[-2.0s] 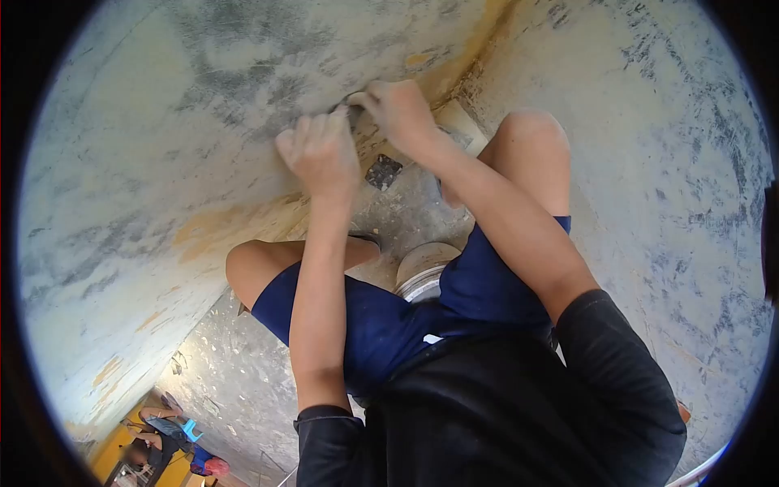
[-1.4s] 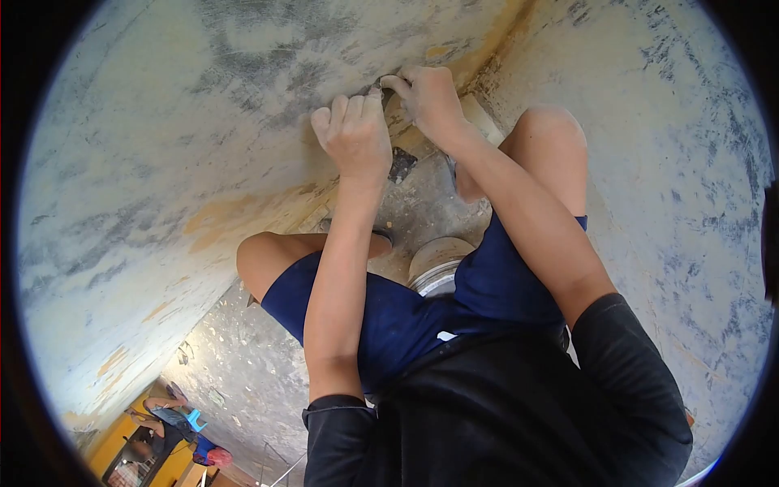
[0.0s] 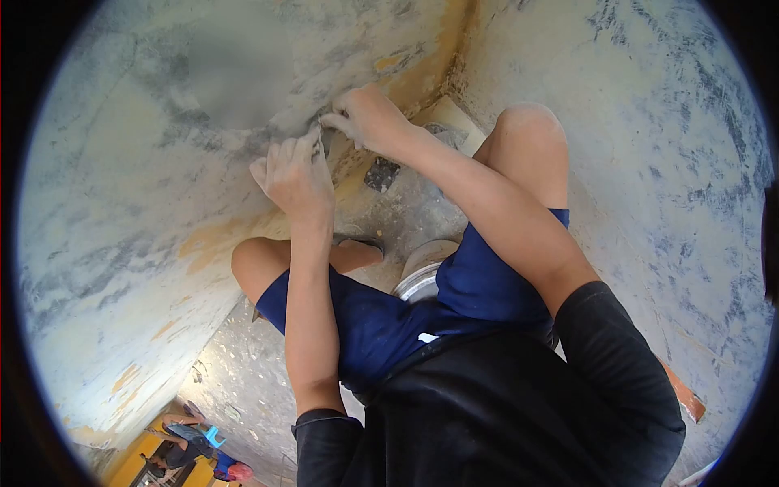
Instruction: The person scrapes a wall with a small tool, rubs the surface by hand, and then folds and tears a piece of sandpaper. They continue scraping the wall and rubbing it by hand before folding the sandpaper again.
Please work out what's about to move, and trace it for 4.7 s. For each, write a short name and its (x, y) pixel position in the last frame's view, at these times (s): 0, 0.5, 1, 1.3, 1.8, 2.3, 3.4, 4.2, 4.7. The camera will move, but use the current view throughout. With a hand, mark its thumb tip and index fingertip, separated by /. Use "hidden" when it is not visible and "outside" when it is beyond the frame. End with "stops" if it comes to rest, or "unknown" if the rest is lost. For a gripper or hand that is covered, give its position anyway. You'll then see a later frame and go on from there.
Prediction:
worn gray sandpaper piece: (324, 136) (347, 155) (309, 178) (296, 189) (312, 164) (310, 141) (310, 141) (298, 153) (295, 155)
left hand: (315, 143)/(316, 133) (337, 174)/(335, 165) (283, 208)/(282, 193) (275, 214)/(274, 203) (302, 178)/(296, 173) (302, 156)/(296, 157) (302, 160)/(300, 161) (293, 170)/(288, 169) (291, 173)/(285, 170)
right hand: (329, 118)/(340, 115) (365, 142)/(354, 137) (344, 157)/(328, 146) (330, 170)/(313, 157) (331, 153)/(327, 147) (315, 134)/(331, 131) (321, 133)/(331, 131) (308, 145)/(319, 142) (308, 148)/(316, 145)

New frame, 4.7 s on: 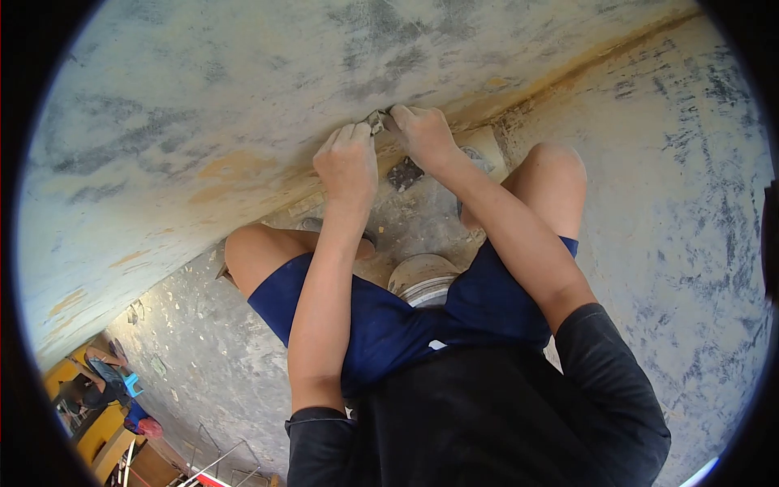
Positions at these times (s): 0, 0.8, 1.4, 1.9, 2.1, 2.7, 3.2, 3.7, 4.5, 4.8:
worn gray sandpaper piece: (380, 122) (400, 116) (382, 125) (384, 123) (398, 116) (408, 112) (400, 117) (392, 135) (404, 114) (367, 125)
left hand: (371, 137)/(367, 132) (387, 130)/(384, 128) (371, 135)/(370, 135) (373, 135)/(373, 132) (382, 130)/(380, 127) (399, 124)/(397, 122) (393, 124)/(391, 119) (379, 146)/(379, 145) (396, 126)/(394, 121) (355, 137)/(354, 133)
right hand: (391, 121)/(401, 122) (408, 114)/(417, 117) (393, 120)/(401, 122) (399, 120)/(402, 121) (409, 119)/(411, 118) (424, 115)/(426, 115) (418, 117)/(418, 113) (407, 133)/(411, 133) (418, 113)/(422, 113) (386, 124)/(388, 123)

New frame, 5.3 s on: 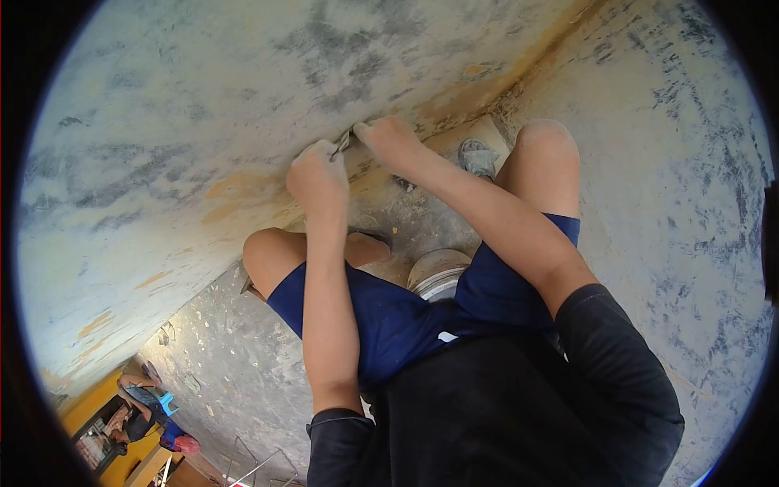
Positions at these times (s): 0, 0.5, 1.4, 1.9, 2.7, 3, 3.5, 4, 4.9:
worn gray sandpaper piece: (344, 141) (416, 141) (476, 113) (485, 118) (493, 68) (498, 69) (472, 72) (503, 69) (494, 70)
left hand: (336, 150)/(331, 151) (400, 155)/(405, 148) (463, 119)/(449, 103) (453, 114)/(448, 94) (376, 82)/(342, 45) (384, 79)/(343, 42) (391, 82)/(344, 43) (406, 84)/(354, 38) (417, 88)/(389, 36)
right hand: (365, 134)/(370, 135) (445, 100)/(426, 119) (479, 104)/(469, 98) (480, 100)/(467, 100) (478, 60)/(465, 68) (491, 63)/(465, 67) (478, 68)/(461, 75) (496, 66)/(472, 70) (492, 68)/(477, 73)

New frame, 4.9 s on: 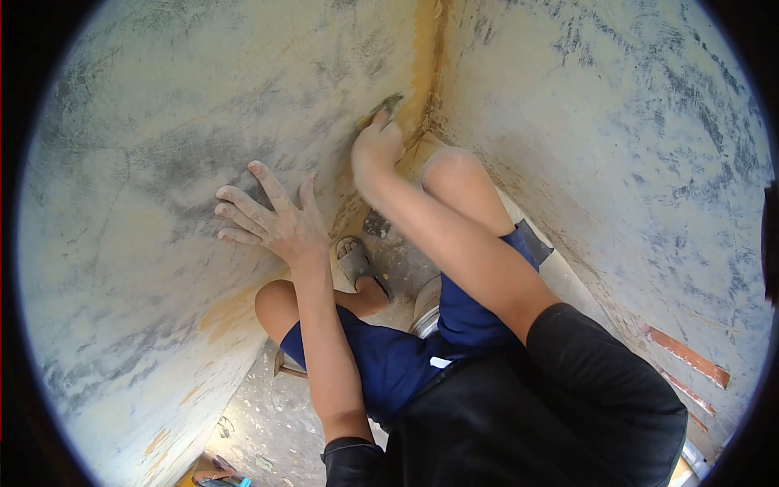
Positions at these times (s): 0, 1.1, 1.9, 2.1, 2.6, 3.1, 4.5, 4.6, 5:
worn gray sandpaper piece: (386, 110) (375, 114) (389, 107) (359, 128) (387, 111) (361, 123) (366, 125) (388, 117) (383, 114)
right hand: (380, 112)/(374, 120) (365, 123)/(374, 116) (388, 107)/(393, 102) (352, 140)/(358, 131) (381, 114)/(378, 116) (354, 132)/(359, 131) (363, 132)/(357, 141) (379, 117)/(369, 125) (376, 118)/(379, 116)

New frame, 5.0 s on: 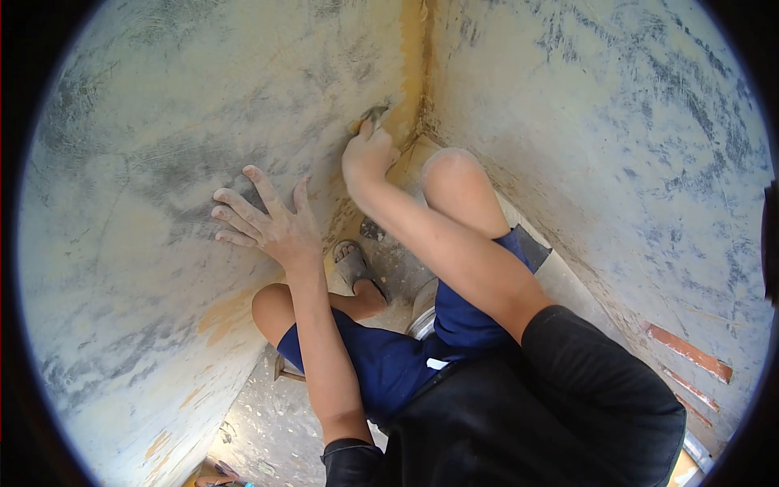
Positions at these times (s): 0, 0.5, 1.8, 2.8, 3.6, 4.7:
worn gray sandpaper piece: (374, 118) (375, 121) (375, 125) (375, 117) (357, 132) (377, 168)
left hand: (306, 180)/(250, 165) (306, 181)/(251, 166) (298, 189)/(261, 165) (291, 193)/(265, 164) (295, 192)/(263, 166) (352, 187)/(338, 168)
right hand: (367, 122)/(371, 120) (379, 121)/(371, 127) (369, 141)/(371, 139) (373, 137)/(377, 130) (354, 158)/(353, 151) (371, 153)/(373, 158)

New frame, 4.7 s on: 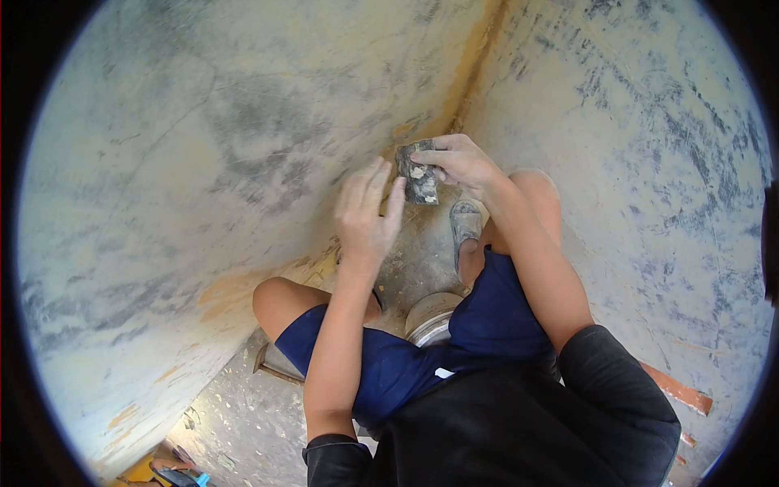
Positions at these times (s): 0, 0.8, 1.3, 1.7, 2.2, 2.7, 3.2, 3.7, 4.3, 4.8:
worn gray sandpaper piece: (417, 172) (404, 182) (392, 192) (426, 157) (404, 138) (397, 141) (397, 141) (399, 143) (397, 141) (404, 135)
left hand: (396, 183)/(389, 162) (394, 173)/(394, 164) (374, 170)/(388, 173) (376, 172)/(370, 167) (351, 166)/(334, 147) (340, 170)/(317, 143) (341, 171)/(319, 142) unknown
right hand: (416, 157)/(415, 162) (396, 175)/(394, 178) (408, 211)/(383, 172) (423, 163)/(426, 151) (392, 154)/(409, 135) (388, 157)/(408, 130) (392, 160)/(411, 130) (393, 162)/(411, 134) (395, 157)/(413, 127) (398, 150)/(415, 126)

